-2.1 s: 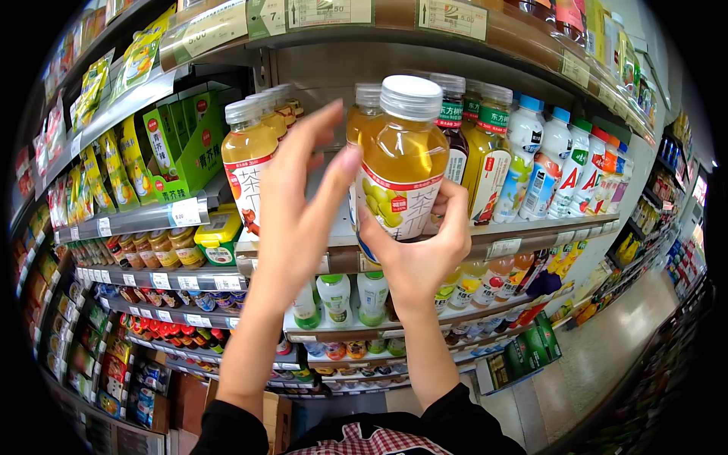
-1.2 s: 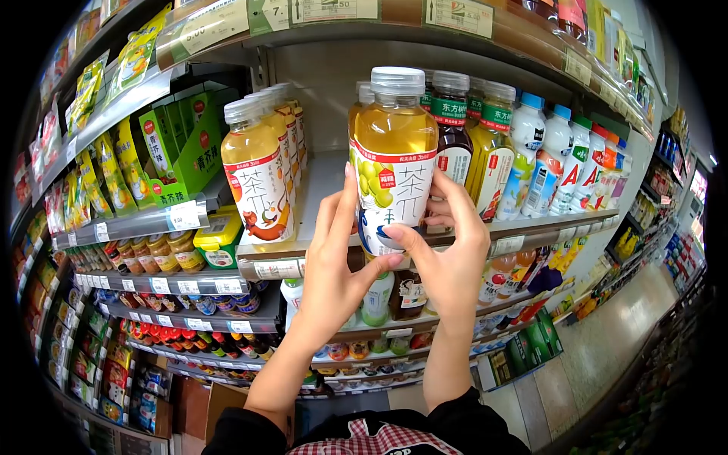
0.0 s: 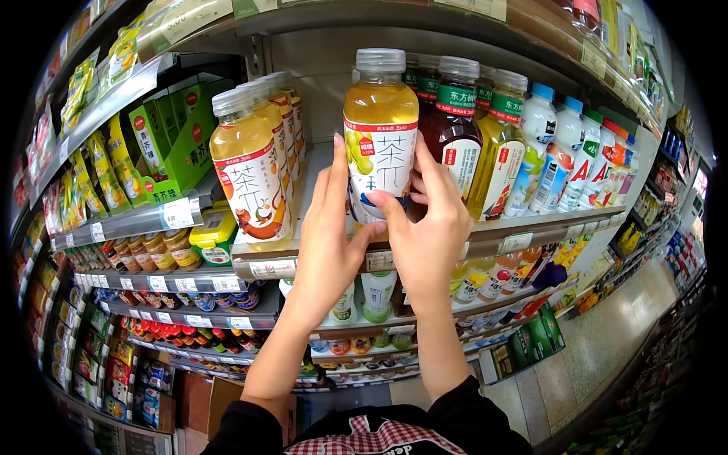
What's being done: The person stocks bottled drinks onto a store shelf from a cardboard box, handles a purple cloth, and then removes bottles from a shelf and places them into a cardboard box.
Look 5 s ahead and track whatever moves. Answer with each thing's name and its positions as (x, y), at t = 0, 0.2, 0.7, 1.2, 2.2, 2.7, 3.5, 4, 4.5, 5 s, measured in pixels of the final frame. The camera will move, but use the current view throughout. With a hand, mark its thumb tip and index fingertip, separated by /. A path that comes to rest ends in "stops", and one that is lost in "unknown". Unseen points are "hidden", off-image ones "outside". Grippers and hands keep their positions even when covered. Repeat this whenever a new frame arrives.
tea bottle with green grape label: (381, 139) (377, 141) (375, 151) (373, 149) (383, 155) stops
tea bottle with orange fruit label: hidden hidden hidden hidden hidden hidden (240, 439) (268, 444) (268, 444) (258, 435)
left hand: (374, 226)/(338, 136) (365, 221)/(336, 135) (368, 219)/(336, 143) (382, 215)/(360, 156) (354, 301)/(319, 208) (219, 355)/(192, 322) (247, 430)/(242, 429) (275, 443)/(269, 449) (270, 446)/(266, 446) (261, 436)/(256, 435)
right hand: (369, 193)/(418, 138) (367, 194)/(414, 139) (368, 203)/(414, 149) (369, 206)/(410, 152) (348, 286)/(378, 247) (219, 349)/(218, 326) (199, 406)/(192, 398) (221, 418)/(216, 413) (238, 422)/(234, 417) (237, 413)/(233, 411)

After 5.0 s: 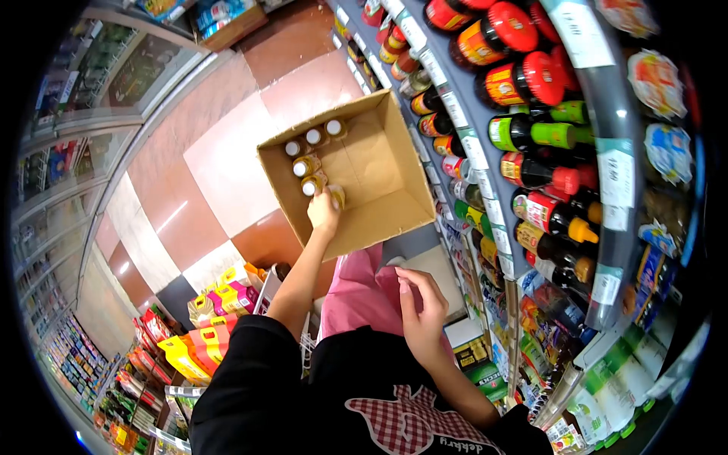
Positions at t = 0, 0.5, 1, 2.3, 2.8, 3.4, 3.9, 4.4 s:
tea bottle with orange fruit label: (331, 198) (414, 367) outside hidden hidden hidden hidden hidden
left hand: (332, 204)/(328, 195) (393, 390)/(403, 356) unknown
right hand: (404, 283)/(401, 271) (410, 335)/(470, 299) outside unknown

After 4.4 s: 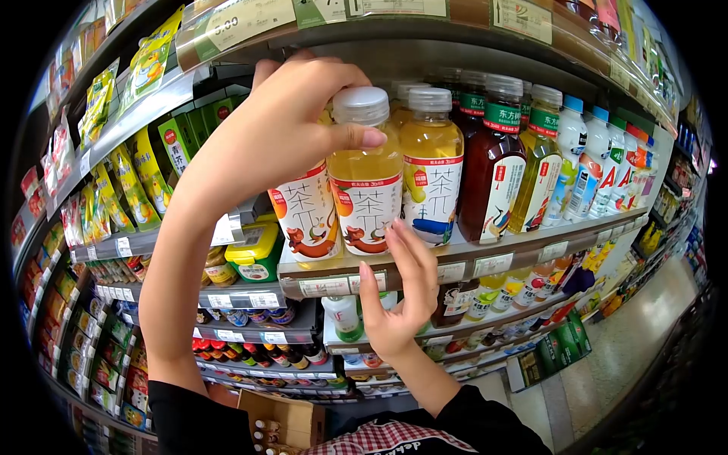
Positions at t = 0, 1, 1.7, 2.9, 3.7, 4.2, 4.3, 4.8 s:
left hand: (372, 147)/(361, 92) (371, 122)/(345, 93) (249, 278)/(239, 260) (213, 386)/(209, 401) (301, 383)/(300, 408) (300, 394)/(300, 418) (301, 394)/(302, 414) (288, 388)/(295, 406)
right hand: (365, 266)/(384, 232) (348, 286)/(355, 235) (315, 327)/(311, 317) (205, 389)/(229, 401) (293, 386)/(316, 398) (292, 400)/(317, 409) (291, 398)/(316, 408) (280, 391)/(301, 401)

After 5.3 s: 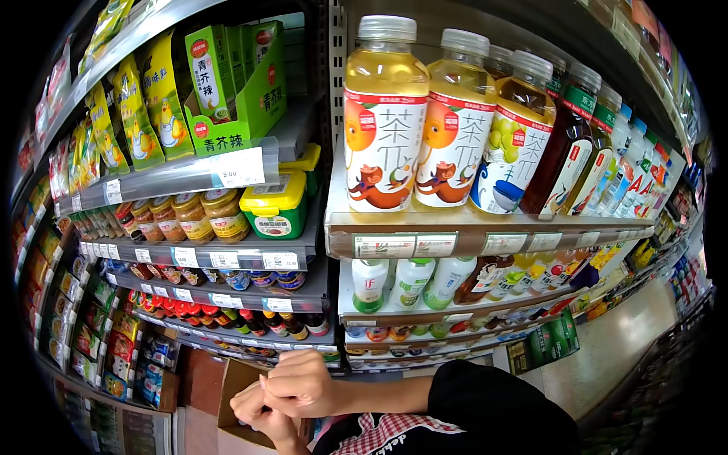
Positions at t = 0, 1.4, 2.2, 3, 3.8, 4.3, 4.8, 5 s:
tea bottle with orange fruit label: hidden (266, 428) (270, 425) (193, 384) (283, 325) (589, 232) (545, 155) (532, 141)
left hand: (268, 375)/(275, 399) (273, 431)/(262, 432) (275, 427)/(267, 426) (194, 396)/(181, 370) (283, 296)/(189, 164) (630, 160)/(603, 24) (609, 85)/(589, 19) (592, 68)/(567, 7)
right hand: (260, 382)/(291, 393) (254, 420)/(252, 417) (267, 413)/(265, 410) (241, 406)/(225, 367) (304, 391)/(337, 319) (476, 309)/(586, 266) (462, 226)/(556, 172) (455, 239)/(528, 185)

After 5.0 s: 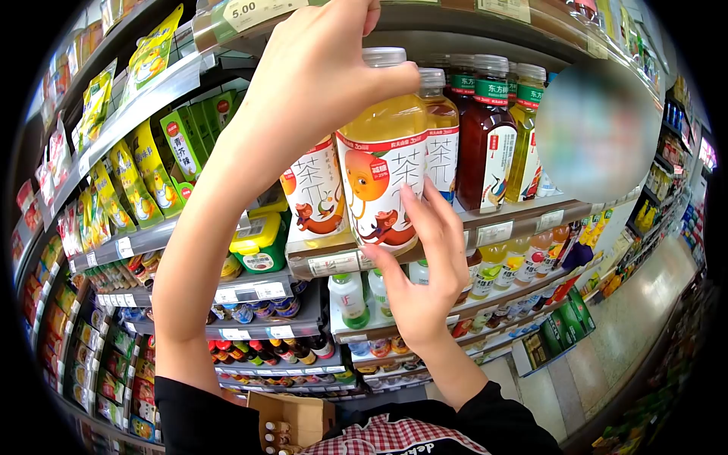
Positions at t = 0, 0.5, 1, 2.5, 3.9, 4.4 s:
tea bottle with orange fruit label: (384, 157) (375, 150) (363, 155) hidden hidden hidden
left hand: (423, 70)/(370, 35) (397, 65)/(362, 37) (386, 85)/(365, 52) (209, 365)/(193, 352) (288, 450)/(277, 453) (287, 450)/(280, 451)
right hand: (367, 247)/(406, 190) (368, 221)/(396, 185) (357, 210)/(374, 180) (244, 370)/(225, 359) (266, 436)/(257, 431) (274, 437)/(264, 432)

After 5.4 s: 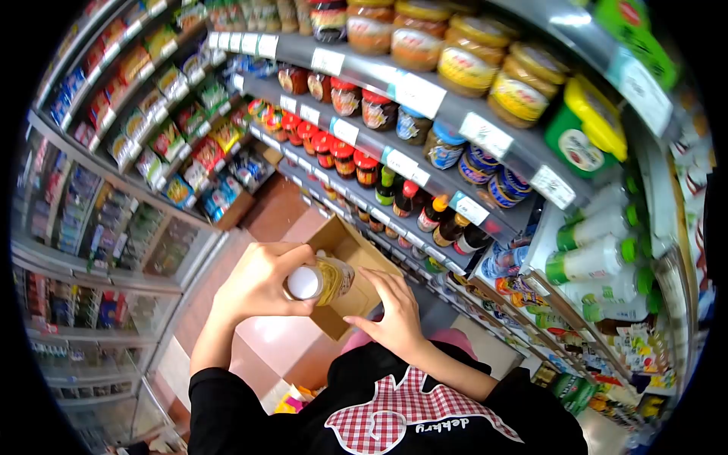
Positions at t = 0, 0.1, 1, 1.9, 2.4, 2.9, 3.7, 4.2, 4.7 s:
tea bottle with orange fruit label: (322, 281) (327, 286) (682, 340) hidden hidden hidden hidden hidden hidden
right hand: (351, 314)/(364, 268) (349, 320)/(371, 265) (583, 383)/(652, 330) unknown

